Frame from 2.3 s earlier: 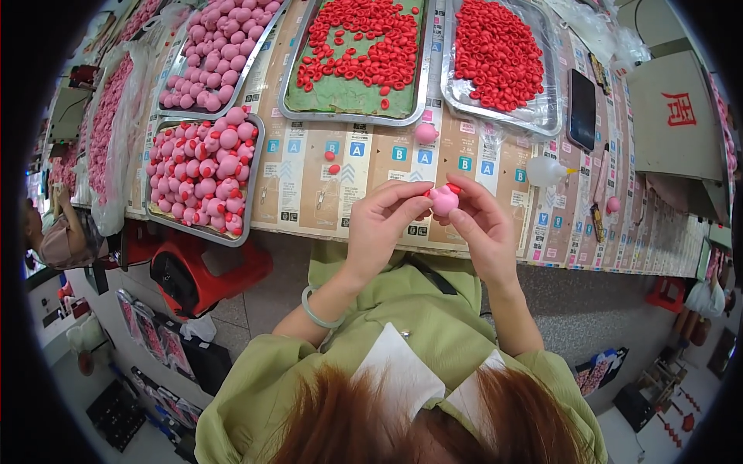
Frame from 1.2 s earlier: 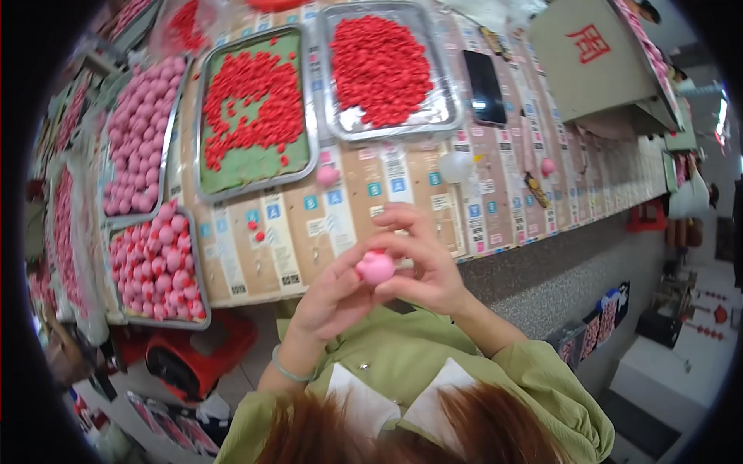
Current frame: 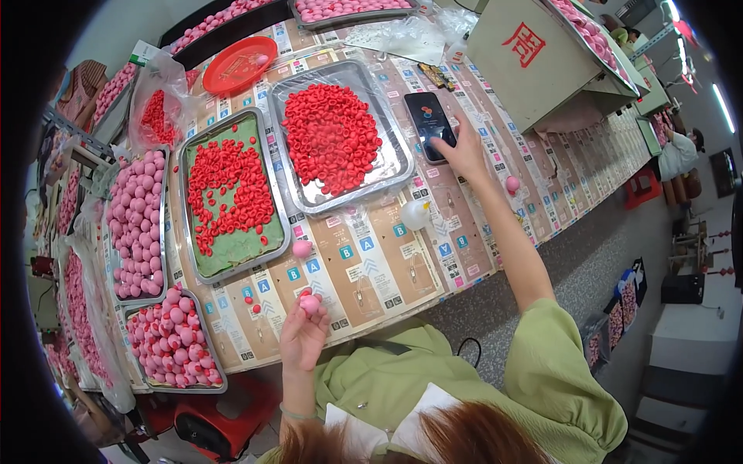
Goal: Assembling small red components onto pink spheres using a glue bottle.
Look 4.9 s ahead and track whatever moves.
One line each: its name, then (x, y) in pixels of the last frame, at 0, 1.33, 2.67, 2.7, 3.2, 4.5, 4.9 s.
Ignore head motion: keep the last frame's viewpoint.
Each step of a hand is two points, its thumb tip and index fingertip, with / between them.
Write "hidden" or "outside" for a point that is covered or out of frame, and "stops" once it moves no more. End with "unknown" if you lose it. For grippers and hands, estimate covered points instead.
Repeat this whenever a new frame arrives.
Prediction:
pink sphere with red parts: (309, 303) (308, 304) (342, 315) (342, 315) (331, 318) (333, 305) (339, 305)
left hand: (298, 311)/(306, 291) (295, 310)/(305, 292) (345, 324)/(339, 298) (345, 325)/(338, 298) (311, 319)/(322, 295) (343, 318)/(324, 294) (332, 319)/(327, 291)
right hand: (444, 138)/(457, 118) (451, 125)/(440, 109) (339, 341)/(327, 297) (338, 341)/(326, 297) (346, 315)/(330, 304) (348, 299)/(334, 292) (352, 318)/(342, 290)

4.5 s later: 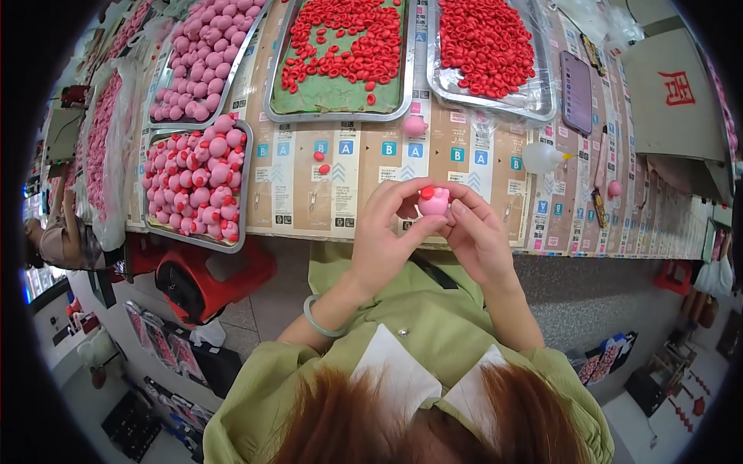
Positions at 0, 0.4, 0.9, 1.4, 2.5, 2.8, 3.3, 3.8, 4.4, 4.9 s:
pink sphere with red parts: (433, 202) (444, 204) (445, 207) (135, 194) hidden hidden hidden hidden hidden hidden
white glue bottle with yellow nozzle: (540, 158) (540, 158) (540, 158) (540, 158) (536, 155) (538, 159) (501, 211) (480, 221) (475, 221) (526, 195)
small red component: hidden hidden hidden hidden hidden hidden (399, 178) (391, 192) (394, 192) (385, 185)
left hand: (437, 220)/(429, 184) (431, 216)/(438, 182) (443, 231)/(436, 189) (140, 189)/(132, 189) (367, 98)/(364, 95) (374, 96)/(372, 87) (381, 181)/(394, 160) (374, 190)/(392, 182) (376, 190)/(396, 184) (367, 185)/(382, 172)
right hand: (456, 202)/(439, 188) (445, 226)/(460, 190) (445, 228)/(470, 189) (469, 199)/(473, 172) (524, 168)/(555, 152) (528, 163)/(542, 150) (484, 229)/(507, 192) (466, 241)/(497, 206) (459, 239)/(491, 205) (515, 206)/(539, 182)

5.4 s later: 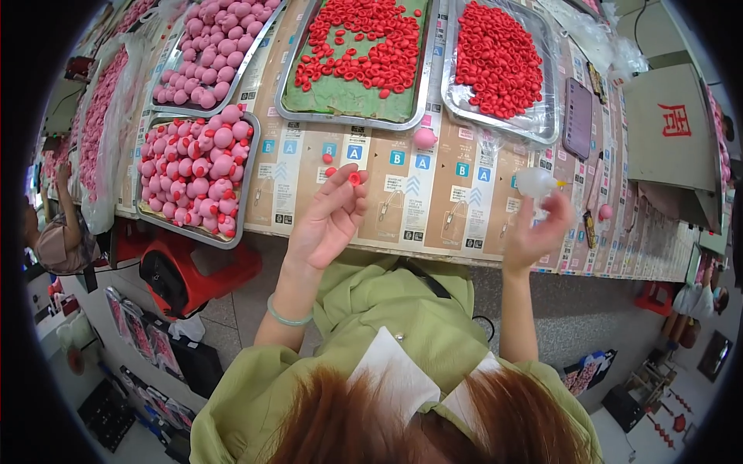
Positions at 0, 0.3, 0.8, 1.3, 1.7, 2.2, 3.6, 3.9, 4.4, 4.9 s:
pink sphere: (425, 138) (427, 135) (445, 206) (437, 219) (445, 221) (441, 227) (478, 162) stops
white glue bottle with yellow nozzle: (535, 182) (535, 182) (535, 182) (535, 182) (535, 182) (535, 182) (535, 182) (537, 181) (514, 207) (477, 213)
small red component: (355, 177) (373, 184) (423, 200) (424, 213) (431, 213) (429, 228) hidden (478, 152) stops
small red component: (331, 172) (331, 172) (331, 172) (331, 172) (331, 172) (331, 172) (321, 170) (357, 180) (406, 184) (400, 187)
left hand: (344, 184)/(353, 166) (359, 191)/(370, 174) (415, 208)/(419, 189) (419, 221)/(424, 207) (422, 217)/(435, 200) (420, 214)/(451, 214) (328, 175)/(327, 164) (349, 180)/(355, 168) (386, 187)/(399, 173) (384, 190)/(395, 172)
right hand: (524, 194)/(552, 187) (432, 146)/(444, 124) (440, 221)/(448, 186) (428, 236)/(439, 208) (430, 239)/(448, 211) (432, 244)/(446, 213) (502, 188)/(520, 174) (532, 188)/(560, 179) (510, 210)/(508, 177) (473, 221)/(473, 189)

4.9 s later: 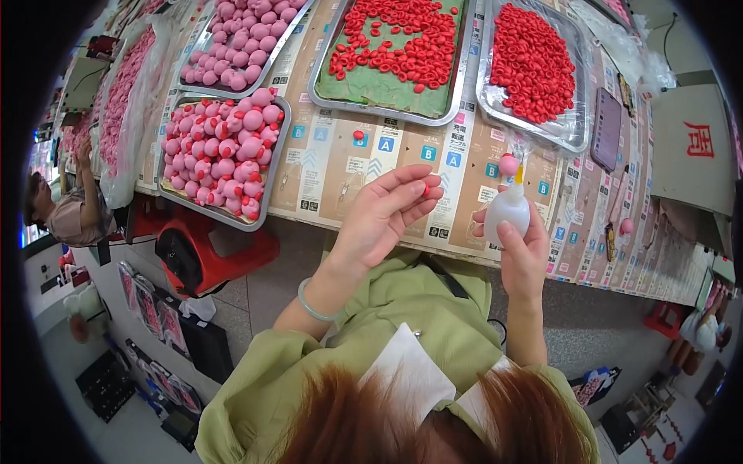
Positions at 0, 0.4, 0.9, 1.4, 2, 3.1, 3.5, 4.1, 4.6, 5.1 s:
pink sphere: (509, 165) (509, 165) (509, 165) (509, 165) (509, 165) (509, 165) (511, 169) (471, 201) (475, 200) (473, 215)
white glue bottle with yellow nozzle: (507, 216) (505, 216) (504, 216) (524, 223) (508, 224) (569, 187) stops
small red component: (509, 155) (509, 155) (509, 155) (509, 155) (509, 155) (509, 155) (499, 166) (479, 186) (482, 185) (478, 199)
small red component: (431, 182) (426, 189) (427, 181) (428, 185) (429, 189) (422, 177) (438, 185) (452, 199) (461, 199) (459, 217)
left hand: (416, 184)/(427, 167) (418, 184)/(430, 168) (417, 185)/(422, 172) (412, 183)/(424, 171) (411, 187)/(428, 178) (405, 184)/(414, 165) (422, 193)/(431, 174) (447, 209)/(453, 188) (453, 209)/(459, 193) (449, 202)/(482, 212)
right hand: (501, 223)/(502, 191) (500, 223)/(501, 196) (496, 227)/(502, 196) (505, 239)/(532, 209) (488, 237)/(519, 212) (568, 194)/(590, 188) (501, 172)/(511, 155) (477, 211)/(479, 179) (477, 210)/(477, 180) (465, 230)/(474, 191)

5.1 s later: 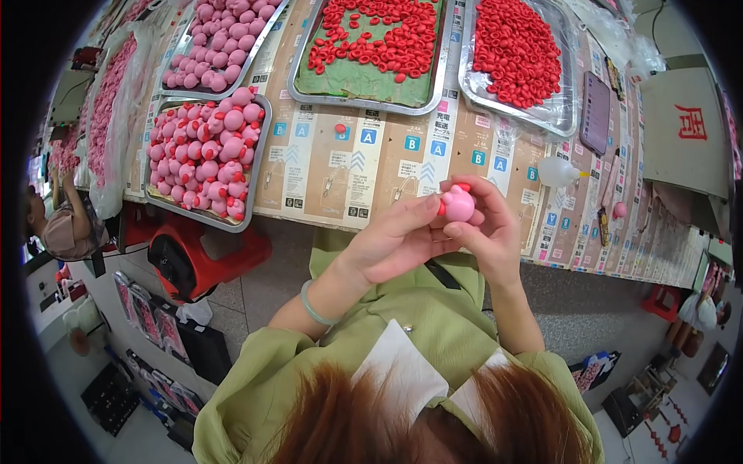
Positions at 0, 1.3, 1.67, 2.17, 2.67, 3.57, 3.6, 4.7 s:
pink sphere: (457, 205) (256, 138) (183, 144) hidden hidden hidden hidden hidden
left hand: (432, 193)/(468, 201) (291, 147)/(264, 124) (192, 145)/(173, 137) (229, 75)/(208, 61) outside (241, 5)/outside (241, 4)/outside (515, 101)/(531, 86)
right hand: (450, 221)/(458, 180) (462, 205)/(469, 169) (483, 203)/(487, 174) (566, 229)/(584, 220) (495, 226)/(511, 210) (460, 222)/(468, 212) (459, 223)/(467, 212) (621, 145)/(625, 136)

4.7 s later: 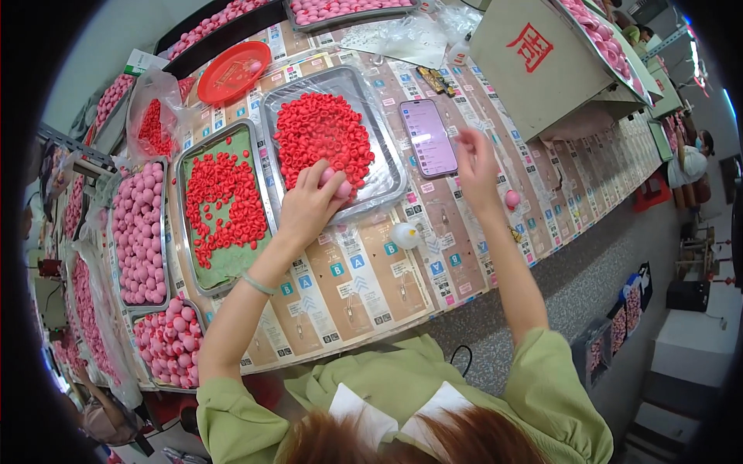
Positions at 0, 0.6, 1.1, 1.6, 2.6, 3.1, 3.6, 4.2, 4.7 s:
white glue bottle with yellow nozzle: (404, 235) (404, 235) (404, 235) (404, 235) (404, 235) (404, 235) (404, 235) (405, 234) (402, 263)
handful of pink spheres: (334, 183) (326, 195) (319, 193) stops
left hand: (341, 199)/(342, 178) (329, 204)/(323, 178) (233, 259)/(224, 243) (227, 255)/(224, 250) (222, 256)/(216, 245) (225, 256)/(220, 247) (223, 256)/(218, 248) (236, 292)/(234, 284) (279, 313)/(281, 300)
right hand: (463, 149)/(461, 137) (448, 124)/(438, 112) (467, 150)/(463, 136) (465, 163)/(463, 149) (466, 159)/(461, 145) (465, 160)/(457, 149) (468, 162)/(461, 150) (405, 256)/(412, 215) (400, 271)/(399, 241)

